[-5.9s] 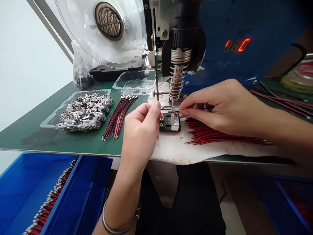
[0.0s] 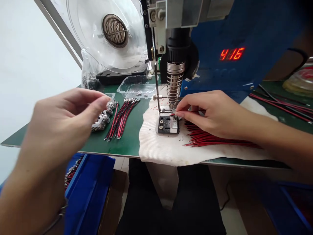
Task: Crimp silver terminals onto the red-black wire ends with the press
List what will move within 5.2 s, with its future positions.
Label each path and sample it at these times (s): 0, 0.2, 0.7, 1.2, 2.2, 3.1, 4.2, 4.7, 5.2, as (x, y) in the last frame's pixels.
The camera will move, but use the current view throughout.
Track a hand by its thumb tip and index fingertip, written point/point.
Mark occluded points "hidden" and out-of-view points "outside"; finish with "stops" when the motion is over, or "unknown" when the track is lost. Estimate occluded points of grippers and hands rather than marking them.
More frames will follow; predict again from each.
red-black wire: (180, 114) (179, 116) (178, 116) (178, 114) (179, 114) (179, 114) (178, 114) (180, 114) (188, 114)
silver terminal: (110, 99) (148, 101) (165, 109) (169, 112) stops
left hand: (109, 104)/(106, 101) (154, 99)/(147, 106) (172, 106)/(164, 110) (172, 111)/(169, 111) (172, 112)/(169, 111) (170, 111)/(168, 113) stops

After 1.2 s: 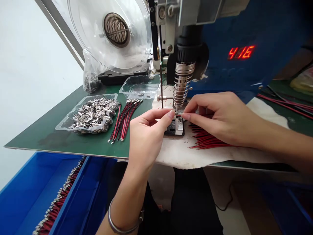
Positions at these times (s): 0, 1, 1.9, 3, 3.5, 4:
red-black wire: (184, 116) (184, 116) (184, 116) (183, 116) (185, 116) (194, 115)

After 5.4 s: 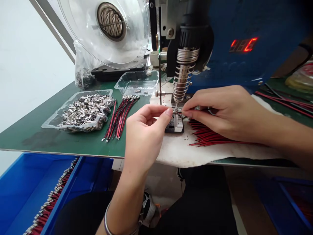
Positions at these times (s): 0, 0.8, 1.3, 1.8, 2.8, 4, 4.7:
red-black wire: (193, 110) (193, 110) (192, 111) (191, 112) (191, 112) (206, 109) (201, 115)
silver terminal: (174, 110) (173, 111) (170, 113) (169, 113) (170, 113) (179, 119) (173, 117)
left hand: (173, 108)/(171, 113) (173, 109)/(170, 113) (163, 97)/(162, 113) (161, 99)/(163, 114) (162, 100)/(163, 117) (156, 117)/(155, 121) (154, 125)/(157, 126)
right hand: (187, 111)/(184, 117) (187, 111)/(184, 119) (187, 110)/(186, 121) (187, 111)/(185, 118) (188, 111)/(185, 121) (190, 109)/(198, 114) (197, 111)/(202, 122)

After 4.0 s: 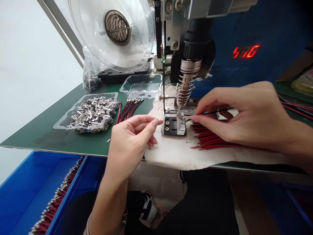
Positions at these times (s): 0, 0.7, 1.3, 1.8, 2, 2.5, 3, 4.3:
red-black wire: (208, 114) (203, 120) (200, 132) (199, 139) (198, 138) (132, 135) (119, 108) hidden
silver terminal: (182, 122) (176, 122) (176, 137) (177, 149) (175, 145) (102, 106) hidden hidden
left hand: (160, 120)/(159, 124) (158, 128)/(161, 129) (218, 140)/(221, 166) (214, 137)/(219, 160) (216, 136)/(220, 149) (133, 130)/(132, 132) (123, 112)/(114, 121) (112, 100)/(102, 111)
right hand: (193, 113)/(200, 119) (199, 116)/(204, 127) (209, 133)/(196, 142) (223, 117)/(209, 137) (209, 132)/(196, 141) (201, 122)/(212, 125) (199, 122)/(215, 125) (204, 126)/(201, 128)

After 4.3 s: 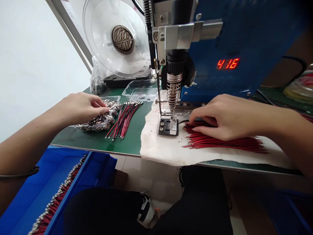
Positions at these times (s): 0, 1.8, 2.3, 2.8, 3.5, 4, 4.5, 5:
red-black wire: (188, 121) (186, 117) (186, 116) (183, 115) (180, 117) stops
silver terminal: hidden hidden hidden hidden (158, 108) (167, 112) (169, 114) (170, 115)
right hand: (194, 128)/(193, 130) (184, 115)/(183, 118) (184, 115)/(182, 119) (179, 116)/(178, 119) (178, 117)/(180, 122) stops

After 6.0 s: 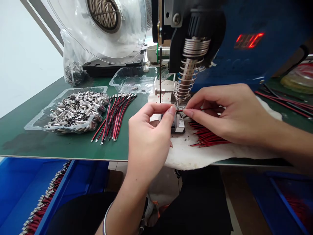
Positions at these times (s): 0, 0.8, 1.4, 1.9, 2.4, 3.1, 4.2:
red-black wire: (187, 111) (186, 111) (185, 111) (185, 111) (186, 111) (186, 111) (193, 111)

